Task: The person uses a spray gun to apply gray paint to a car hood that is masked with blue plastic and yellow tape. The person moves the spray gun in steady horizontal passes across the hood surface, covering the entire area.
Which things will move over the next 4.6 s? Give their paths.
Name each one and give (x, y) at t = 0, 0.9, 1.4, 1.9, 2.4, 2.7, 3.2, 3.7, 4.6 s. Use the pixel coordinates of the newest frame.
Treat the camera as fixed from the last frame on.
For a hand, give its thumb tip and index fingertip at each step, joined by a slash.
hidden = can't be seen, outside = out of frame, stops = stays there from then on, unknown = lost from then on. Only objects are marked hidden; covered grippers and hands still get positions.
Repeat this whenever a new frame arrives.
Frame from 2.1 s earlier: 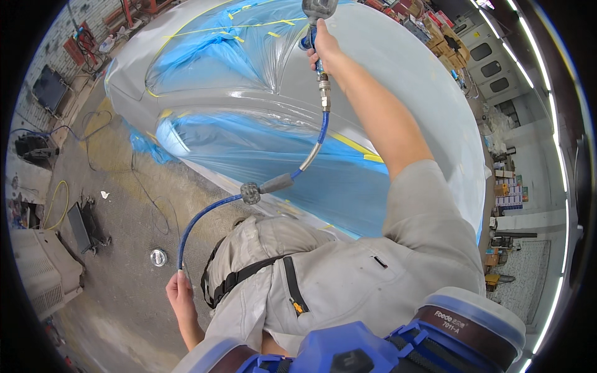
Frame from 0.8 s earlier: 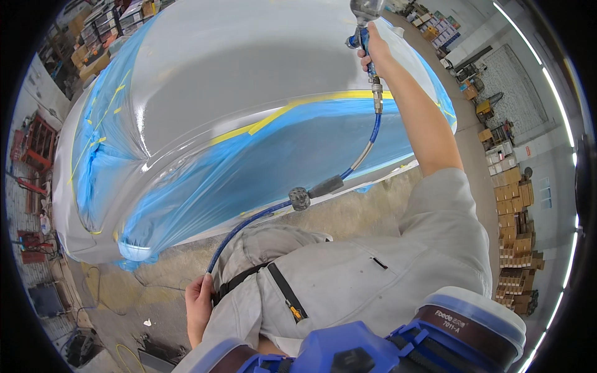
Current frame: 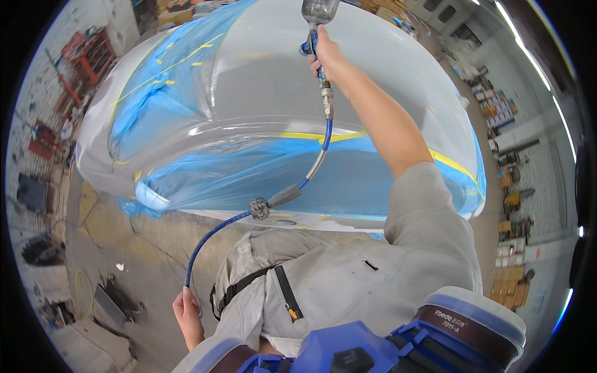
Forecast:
blue spray gun with gray paint cup: (314, 37) (245, 33) (353, 41) (427, 78) (402, 63) (336, 34) (227, 36) (246, 34) (404, 60)
blue air hose with inline filter: (259, 208) (250, 209) (290, 202) (330, 205) (308, 199) (275, 199) (234, 211) (254, 202) (316, 201)
left hand: (184, 288)/(192, 306) (198, 300)/(209, 315) (199, 267)/(202, 286) (219, 248)/(218, 266) (206, 258)/(209, 276) (193, 281)/(199, 297) (203, 313)/(216, 325) (207, 301)/(218, 315) (213, 263)/(213, 280)
right hand: (322, 27)/(311, 49) (250, 28)/(253, 55) (358, 34)/(351, 59) (434, 75)/(420, 90) (411, 57)/(395, 71) (345, 24)/(332, 43) (232, 24)/(229, 46) (245, 22)/(250, 45) (412, 50)/(399, 65)

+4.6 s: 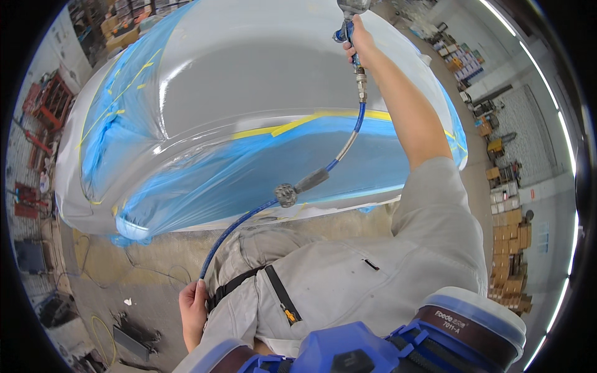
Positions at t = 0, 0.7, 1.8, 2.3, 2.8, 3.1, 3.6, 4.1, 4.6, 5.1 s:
blue spray gun with gray paint cup: (349, 28) (357, 32) (158, 51) (201, 28) (303, 13) (358, 25) (386, 32) (279, 6) (180, 30) (178, 33)
blue air hose with inline filter: (285, 195) (286, 193) (208, 221) (230, 202) (267, 190) (290, 187) (304, 184) (245, 192) (212, 213) (217, 206)
left hand: (200, 281)/(205, 297) (201, 281)/(206, 299) (212, 336)/(229, 345) (206, 317)/(219, 328) (199, 291)/(207, 307) (202, 278)/(204, 295) (210, 277)/(209, 294) (199, 311)/(210, 325) (211, 334)/(226, 343) (213, 329)/(227, 339)
right hand: (355, 16)/(345, 34) (365, 21)/(351, 39) (155, 36)/(161, 60) (198, 16)/(204, 40) (309, 0)/(303, 24) (365, 15)/(353, 32) (389, 24)/(377, 43) outside/(275, 14) (182, 14)/(182, 37) (178, 16)/(182, 39)

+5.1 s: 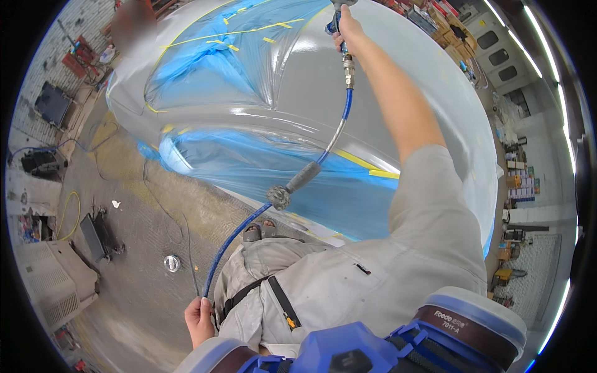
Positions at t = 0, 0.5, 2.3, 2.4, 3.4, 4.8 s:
blue spray gun with gray paint cup: (338, 21) (450, 113) (441, 257) (439, 258) (434, 292) (430, 283)
blue air hose with inline filter: (278, 197) (288, 225) (310, 258) (311, 257) (324, 268) (327, 264)
left hand: (204, 299)/(209, 314) (196, 274)/(194, 283) (232, 264)/(228, 263) (232, 255)/(229, 256) (352, 35)/(335, 38) (350, 34)/(335, 39)
right hand: (347, 6)/(337, 28) (464, 122)/(434, 110) (441, 275)/(410, 255) (440, 277)/(409, 257) (423, 302)/(404, 287) (429, 295)/(408, 281)

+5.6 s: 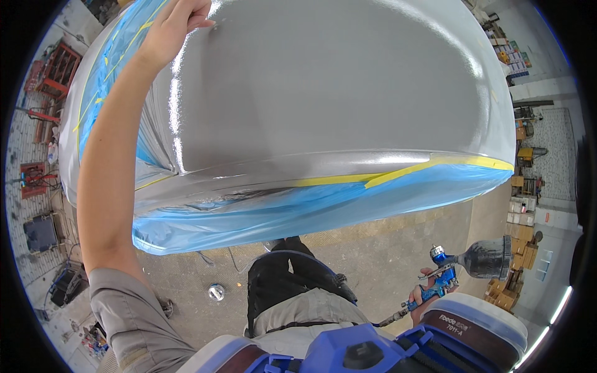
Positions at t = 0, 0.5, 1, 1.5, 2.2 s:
left hand: (192, 1)/(180, 20) (190, 4)/(180, 23) (193, 3)/(180, 23) (190, 6)/(176, 26) (97, 74)/(98, 93)

